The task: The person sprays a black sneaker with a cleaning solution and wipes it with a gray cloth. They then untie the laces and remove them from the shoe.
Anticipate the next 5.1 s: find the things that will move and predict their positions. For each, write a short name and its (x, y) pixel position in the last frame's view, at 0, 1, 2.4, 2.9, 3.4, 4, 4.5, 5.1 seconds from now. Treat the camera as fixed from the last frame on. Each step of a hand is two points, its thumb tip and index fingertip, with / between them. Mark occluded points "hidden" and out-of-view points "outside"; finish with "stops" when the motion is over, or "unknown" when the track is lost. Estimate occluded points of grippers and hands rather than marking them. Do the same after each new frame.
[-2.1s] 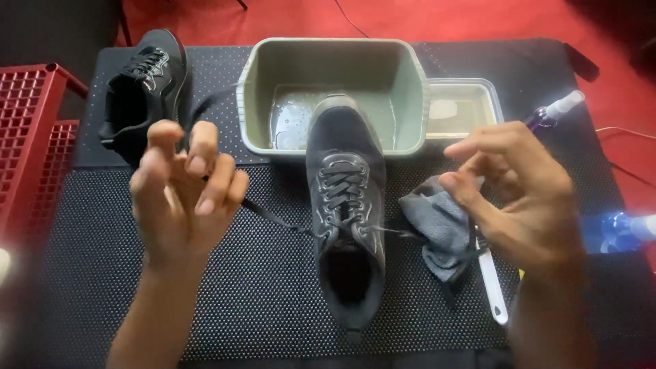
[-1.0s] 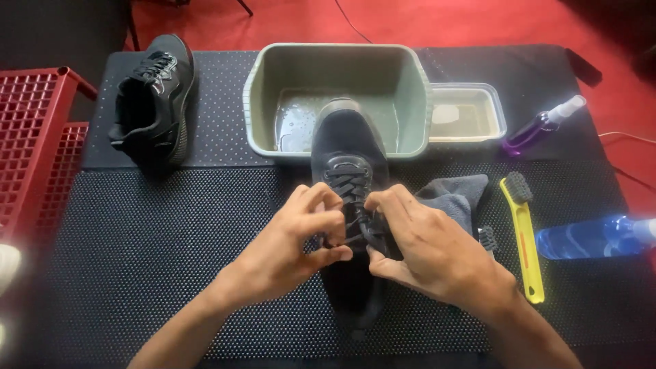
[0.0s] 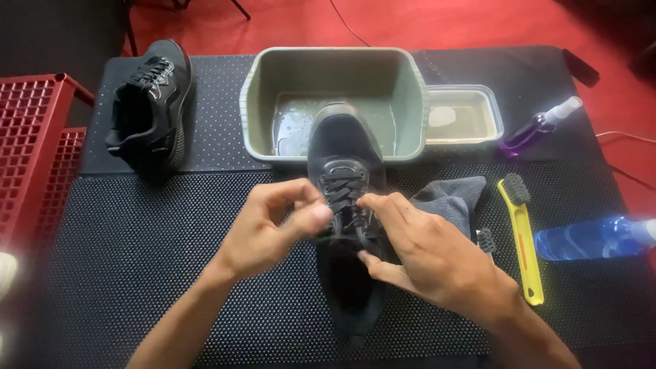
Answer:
left hand: (330, 211)/(321, 228) (245, 136)/(254, 166) (347, 261)/(312, 246) (337, 257)/(320, 251) (332, 253)/(321, 247) (333, 253)/(341, 219) (332, 256)/(341, 223) (342, 259)/(345, 216)
right hand: (363, 260)/(360, 206) (366, 253)/(357, 206) (350, 239)/(348, 230) (383, 214)/(359, 194) (355, 246)/(340, 230) (393, 211)/(364, 183) (349, 248)/(343, 240) (446, 181)/(429, 149)

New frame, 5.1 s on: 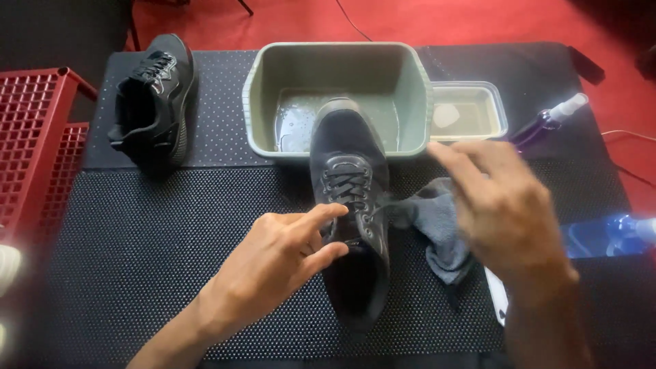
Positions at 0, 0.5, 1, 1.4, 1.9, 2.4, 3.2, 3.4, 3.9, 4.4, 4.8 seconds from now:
left hand: (345, 253)/(348, 210) (342, 246)/(341, 207) (337, 238)/(338, 191) (331, 235)/(337, 210) (329, 236)/(337, 210) (327, 236)/(335, 211) (334, 239)/(342, 208) (335, 238)/(345, 209) (336, 240)/(344, 211) (336, 241)/(333, 223) (338, 241)/(343, 215)
right hand: (450, 176)/(434, 144) (364, 247)/(370, 204) (373, 240)/(350, 196) (367, 231)/(355, 205) (371, 239)/(345, 211) (350, 224)/(348, 227) (347, 229)/(353, 229) (382, 208)/(374, 228) (362, 227)/(363, 222) (349, 234)/(336, 209) (352, 218)/(360, 218)

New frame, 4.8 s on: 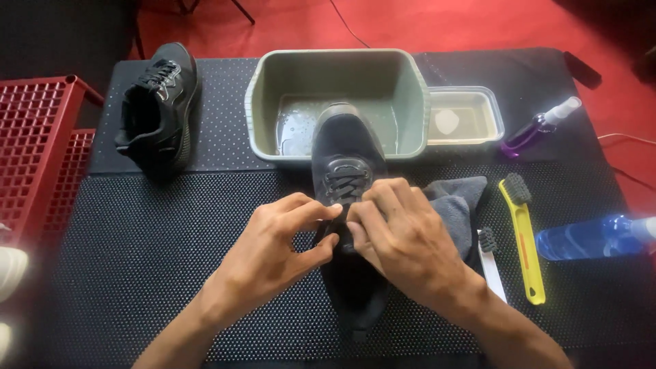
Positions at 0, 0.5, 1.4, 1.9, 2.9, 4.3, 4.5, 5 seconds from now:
left hand: (338, 240)/(342, 215) (338, 239)/(340, 219) (363, 269)/(378, 220) (356, 237)/(345, 211) (344, 226)/(345, 205) (365, 231)/(359, 212) (362, 232)/(364, 218) (347, 226)/(365, 218)
right hand: (352, 218)/(359, 218) (450, 163)/(447, 176) (403, 253)/(391, 263) (372, 229)/(369, 215) (359, 241)/(364, 206) (368, 258)/(363, 200) (369, 256)/(364, 202) (376, 251)/(366, 204)

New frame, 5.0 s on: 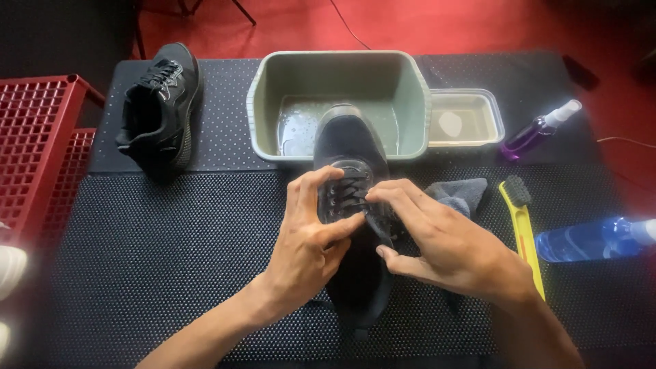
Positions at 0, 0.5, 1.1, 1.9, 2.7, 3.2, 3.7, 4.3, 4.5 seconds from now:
left hand: (349, 227)/(366, 219) (355, 238)/(348, 230) (327, 204)/(349, 217) (352, 220)/(352, 233) (351, 234)/(341, 234) (288, 178)/(282, 210) (264, 154)/(268, 200) (336, 236)/(338, 220) (351, 242)/(334, 207)
right hand: (378, 252)/(368, 205) (379, 251)/(368, 204) (378, 250)/(366, 205) (376, 250)/(368, 205) (375, 251)/(368, 207) (376, 250)/(363, 205) (376, 249)/(360, 205) (374, 252)/(370, 247) (373, 253)/(364, 243)

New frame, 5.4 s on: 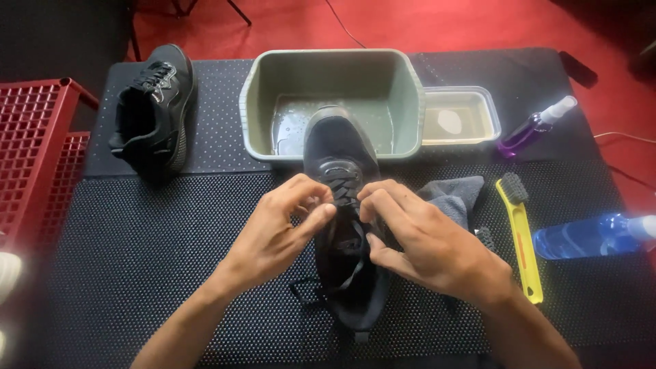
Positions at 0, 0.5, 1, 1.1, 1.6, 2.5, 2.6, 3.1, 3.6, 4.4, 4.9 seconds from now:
left hand: (334, 208)/(331, 212) (334, 210)/(328, 193) (314, 189)/(320, 178) (311, 190)/(307, 170) (291, 190)/(296, 166) (266, 150)/(276, 164) (249, 137)/(268, 179) (238, 152)/(229, 130) (350, 253)/(324, 233) (327, 239)/(318, 230) (329, 235)/(320, 231)
right hand: (364, 240)/(367, 226) (365, 244)/(372, 225) (373, 245)/(383, 227) (372, 246)/(383, 227) (374, 245)/(380, 228) (376, 245)/(381, 228) (373, 245)/(379, 227) (374, 247)/(382, 228) (367, 211)/(360, 198) (373, 184)/(358, 188) (384, 206)/(358, 197)

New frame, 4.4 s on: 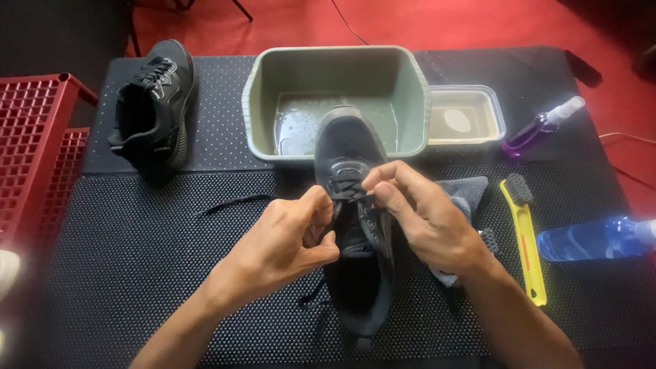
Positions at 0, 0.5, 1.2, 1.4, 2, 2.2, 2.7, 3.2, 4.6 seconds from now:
black shoelace: (352, 192) (355, 191) (367, 195) (369, 194) (363, 193) (360, 193) (359, 199) (358, 190) (366, 200)
left hand: (332, 241)/(323, 232) (334, 237)/(325, 232) (336, 239)/(341, 205) (333, 240)/(351, 184) (344, 213)/(346, 193) (342, 211)/(336, 215) (357, 361)/(360, 340) (376, 267)/(363, 232) (333, 241)/(359, 207)
right hand: (380, 186)/(364, 189) (391, 208)/(364, 199) (427, 174)/(413, 181) (426, 159)/(441, 154) (466, 238)/(456, 209) (464, 331)/(422, 256) (374, 226)/(364, 200) (359, 229)/(368, 225) (381, 239)/(363, 200)

